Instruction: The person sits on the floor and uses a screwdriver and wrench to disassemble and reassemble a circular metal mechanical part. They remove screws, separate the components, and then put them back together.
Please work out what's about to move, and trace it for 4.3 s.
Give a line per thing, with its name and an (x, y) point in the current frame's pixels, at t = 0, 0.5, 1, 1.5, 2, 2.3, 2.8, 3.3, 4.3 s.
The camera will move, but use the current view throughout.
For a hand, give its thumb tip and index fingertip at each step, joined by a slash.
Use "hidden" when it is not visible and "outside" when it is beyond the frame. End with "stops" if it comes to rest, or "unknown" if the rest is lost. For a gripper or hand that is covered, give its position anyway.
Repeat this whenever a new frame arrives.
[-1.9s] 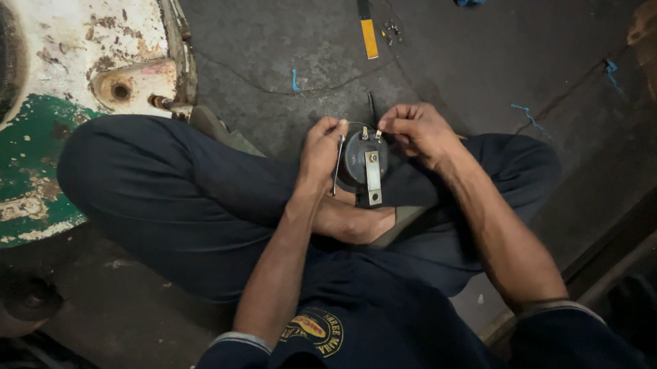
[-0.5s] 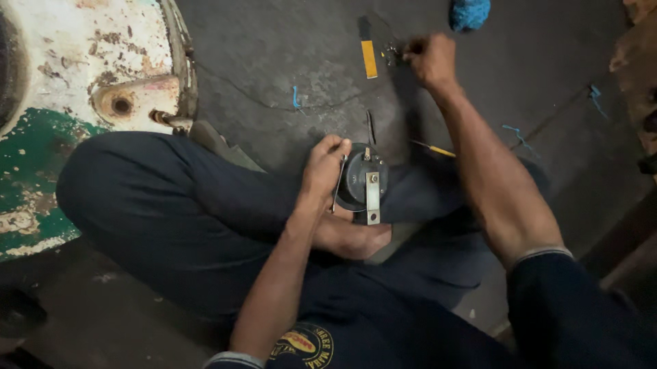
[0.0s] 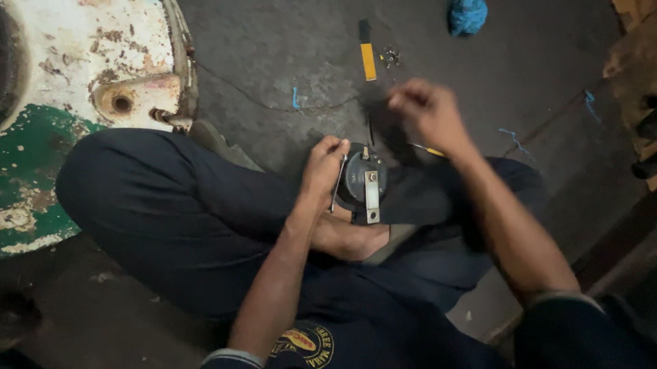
round metal horn with bracket: (363, 176) (355, 183) (361, 174) (360, 174) (363, 175) (362, 175) (364, 174) (365, 175) (374, 192)
small silver wrench: (338, 182) (333, 191) (421, 133) (382, 153) (380, 158) (384, 156) (391, 149) (387, 162) (386, 170)
left hand: (347, 142)/(349, 150) (345, 143)/(349, 143) (347, 141)/(353, 147) (338, 135)/(357, 143) (341, 135)/(358, 144) (342, 135)/(359, 144) (343, 134)/(360, 143) (357, 139)/(359, 145) (375, 147)/(385, 155)
right hand: (394, 101)/(391, 95) (348, 165)/(335, 152) (436, 102)/(426, 98) (395, 153)/(391, 154) (389, 156)/(394, 162) (393, 157)/(396, 160) (400, 156)/(402, 162) (397, 159)/(402, 185) (394, 173)/(409, 174)

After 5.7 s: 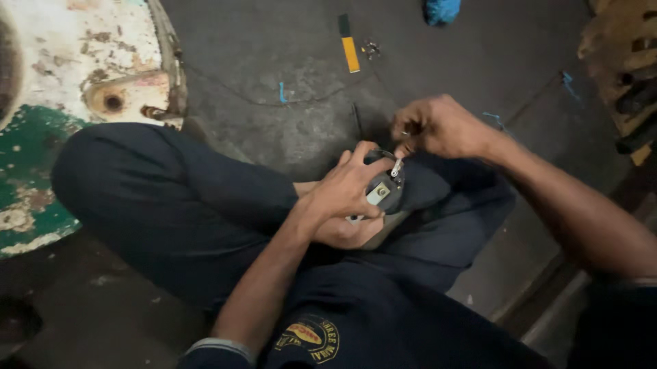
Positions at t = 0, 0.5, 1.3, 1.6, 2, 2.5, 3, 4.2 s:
small silver wrench: (397, 165) (418, 140) (389, 160) (384, 161) (385, 163) (386, 161) stops
left hand: (374, 213)/(393, 162) (377, 207)/(382, 150) stops
right hand: (396, 154)/(397, 137) (411, 124)/(400, 105) (386, 170)/(385, 152) (381, 167)/(382, 155) (383, 170)/(380, 154) (382, 169)/(385, 151) (384, 164)/(394, 155) (381, 165)/(392, 157)

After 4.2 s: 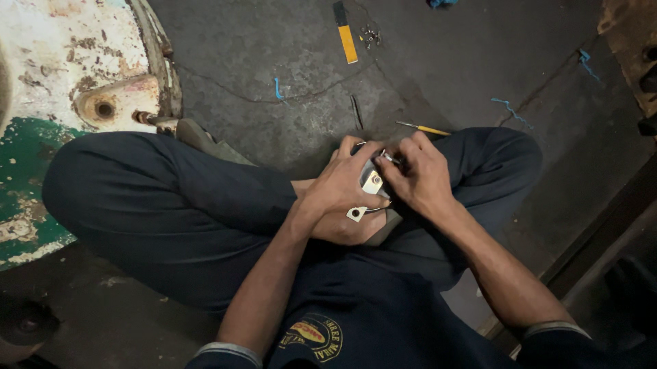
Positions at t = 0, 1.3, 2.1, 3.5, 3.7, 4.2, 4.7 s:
round metal horn with bracket: (373, 177) (373, 177) (376, 177) (373, 176) (372, 176) (329, 144) (327, 141)
small silver wrench: (390, 158) (389, 161) (409, 150) (398, 104) (399, 58) (386, 35) (393, 32)
left hand: (382, 205)/(382, 146) (382, 205)/(376, 145) (381, 207)/(372, 127) (381, 196)/(369, 137) (377, 192)/(365, 138) (342, 157)/(315, 110) (336, 162)/(315, 110)
right hand: (380, 161)/(392, 152) (386, 168)/(382, 152) (389, 150)/(391, 144) (384, 117)/(386, 114) (385, 66)/(387, 69) (383, 29)/(386, 26) (396, 17)/(389, 19)

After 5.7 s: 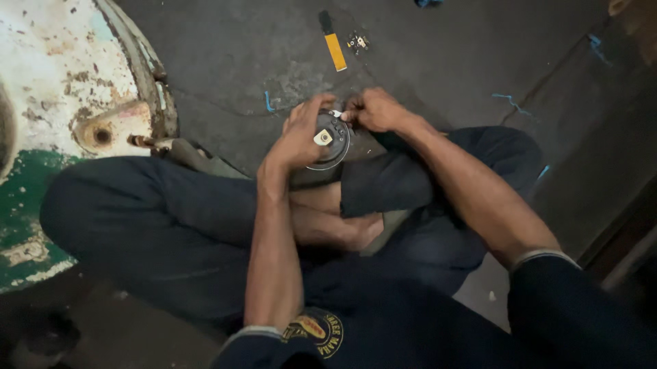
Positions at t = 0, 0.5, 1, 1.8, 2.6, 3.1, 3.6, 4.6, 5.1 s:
round metal horn with bracket: (327, 140) (331, 141) (324, 137) (320, 134) (319, 125) (320, 126) (313, 116) (321, 128) (331, 126)
small silver wrench: (340, 115) (348, 122) (350, 136) (346, 131) (362, 114) (356, 98) (363, 92) (327, 68) (324, 64)
left hand: (328, 150)/(331, 98) (322, 158)/(333, 110) (313, 164)/(342, 117) (324, 160)/(317, 104) (316, 154)/(320, 102) (325, 155)/(320, 103) (326, 139)/(336, 104) (333, 100)/(325, 91) (325, 98)/(330, 99)
right hand: (342, 116)/(351, 117) (353, 126)/(362, 134) (357, 136)/(351, 133) (349, 132)/(354, 145) (359, 108)/(356, 112) (360, 94)/(365, 87) (362, 94)/(369, 94) (355, 110)/(352, 121) (346, 112)/(349, 113)

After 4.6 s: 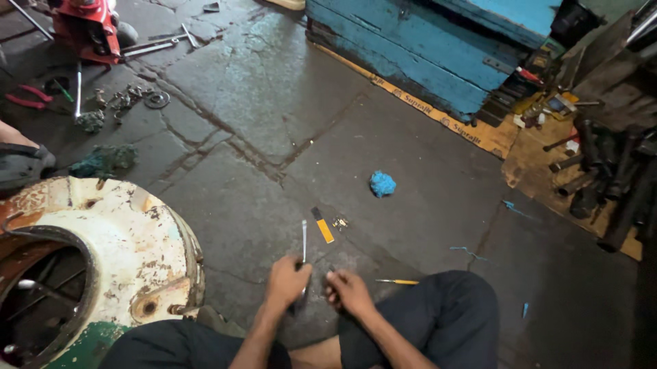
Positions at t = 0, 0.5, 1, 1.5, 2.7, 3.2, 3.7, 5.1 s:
round metal horn with bracket: (302, 290) (311, 288) (315, 289) (313, 290) (306, 286) (307, 285) stops
small silver wrench: (304, 244) (301, 242) (306, 243) (297, 250) stops
green-handled screwdriver with yellow shaft: (400, 282) (400, 282) (400, 282) (400, 282) (326, 257) (321, 257) (320, 260) (309, 251)
right hand: (330, 273)/(329, 282) (323, 275)/(326, 275) (356, 273)/(353, 264) (460, 290)/(452, 278) (331, 254)/(334, 244) (336, 261)/(329, 256) (334, 262)/(325, 258) (311, 257)/(300, 245)

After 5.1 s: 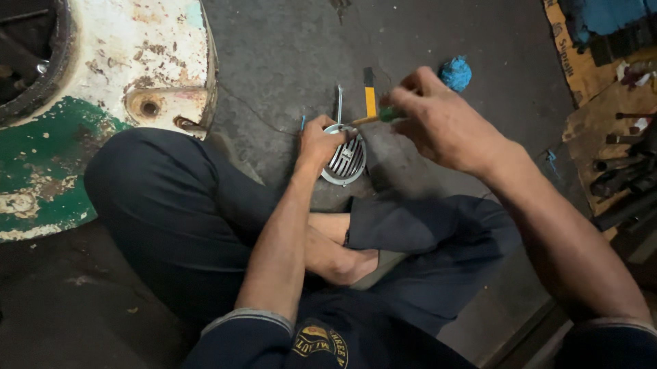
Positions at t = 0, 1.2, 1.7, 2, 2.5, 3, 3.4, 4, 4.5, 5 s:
small silver wrench: (340, 106) (343, 107) (344, 108) (346, 108) (345, 107) (342, 110) (329, 99) stops
green-handled screwdriver with yellow shaft: (382, 117) (388, 117) (387, 118) (388, 119) (386, 118) (387, 120) (391, 120) (392, 123) (394, 121) (407, 113)
left hand: (353, 133)/(341, 132) (356, 136)/(343, 133) (359, 138)/(344, 134) (359, 138)/(345, 135) (358, 137)/(345, 134) (359, 137)/(337, 118) (357, 136)/(338, 115) (359, 130)/(336, 127) stops
right hand: (399, 123)/(391, 102) (405, 116)/(408, 98) (403, 128)/(395, 111) (406, 127)/(395, 113) (402, 129)/(396, 110) (413, 130)/(401, 118) (415, 133)/(404, 120) (415, 139)/(401, 126) (411, 117)/(411, 101) (431, 114)/(435, 100)

